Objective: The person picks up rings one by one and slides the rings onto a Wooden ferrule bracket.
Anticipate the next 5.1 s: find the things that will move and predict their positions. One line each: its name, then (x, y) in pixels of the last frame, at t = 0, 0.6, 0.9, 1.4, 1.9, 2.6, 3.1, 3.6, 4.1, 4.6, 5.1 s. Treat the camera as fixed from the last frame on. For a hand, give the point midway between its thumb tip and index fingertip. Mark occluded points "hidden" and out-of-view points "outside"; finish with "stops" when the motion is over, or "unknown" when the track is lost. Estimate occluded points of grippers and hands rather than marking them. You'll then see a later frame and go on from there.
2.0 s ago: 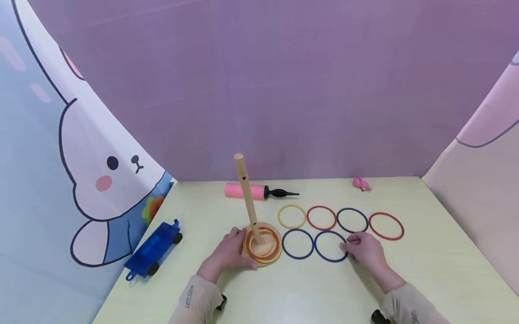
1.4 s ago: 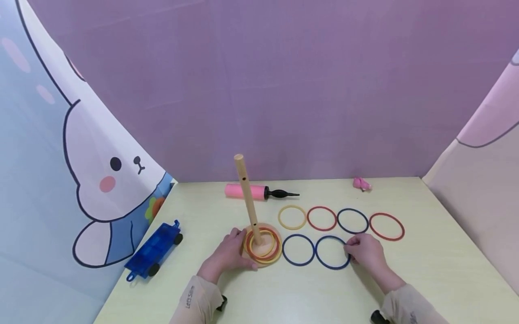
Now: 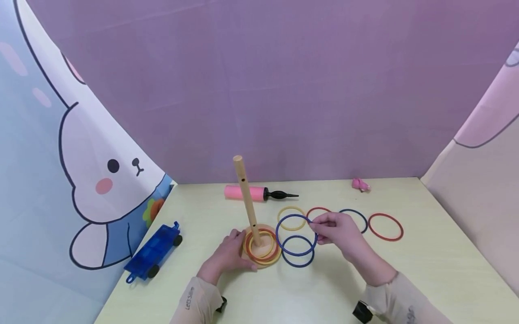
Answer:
blue plastic ring: (297, 235) (280, 220) (269, 205) (248, 180) (248, 178) (263, 233) (265, 244) stops
blue plastic ring: (298, 251) (298, 251) (298, 251) (298, 251) (298, 251) (298, 251) (298, 251) (296, 252) (300, 259) (306, 259) (298, 252)
right hand: (310, 226) (294, 211) (285, 196) (266, 170) (264, 169) (275, 226) (285, 234) (308, 245) (314, 250) (317, 252) (310, 242)

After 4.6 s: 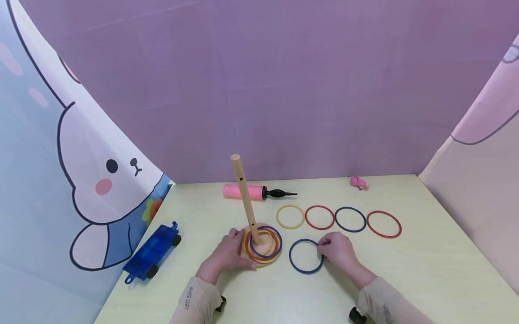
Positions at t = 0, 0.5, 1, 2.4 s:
blue plastic ring: (307, 257) (299, 249) (282, 240) (249, 177)
right hand: (317, 250) (310, 240) (294, 229) (266, 170)

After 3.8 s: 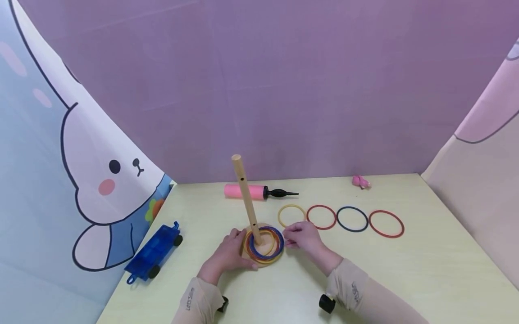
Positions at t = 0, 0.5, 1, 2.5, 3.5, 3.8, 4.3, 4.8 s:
yellow plastic ring: (292, 216) (292, 216) (293, 223) (306, 253) (274, 227) (261, 213) (245, 182) (240, 169)
right hand: (282, 234) (297, 228) (300, 232) (319, 250) (290, 221) (279, 206) (265, 175) (260, 164)

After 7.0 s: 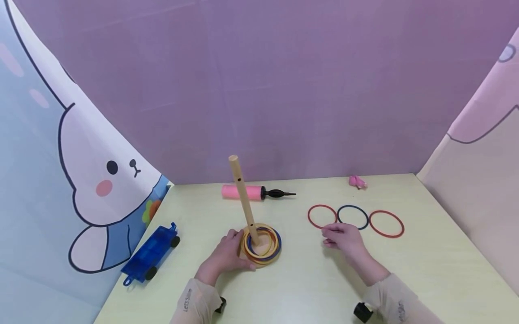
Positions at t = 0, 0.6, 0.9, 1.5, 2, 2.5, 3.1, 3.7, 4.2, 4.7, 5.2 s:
red plastic ring: (386, 224) (386, 224) (386, 224) (386, 224) (384, 230) (379, 236) (352, 234) (319, 235) (294, 233) (274, 224) (259, 204)
right hand: (322, 231) (367, 229) (390, 229) (401, 231) (400, 235) (394, 238) (364, 230) (332, 227) (308, 224) (288, 213) (275, 192)

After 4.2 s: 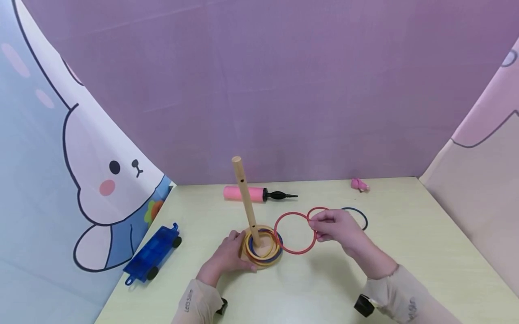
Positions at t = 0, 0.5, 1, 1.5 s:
red plastic ring: (295, 233) (275, 224) (260, 204) (250, 180)
right hand: (309, 226) (289, 214) (276, 193) (268, 172)

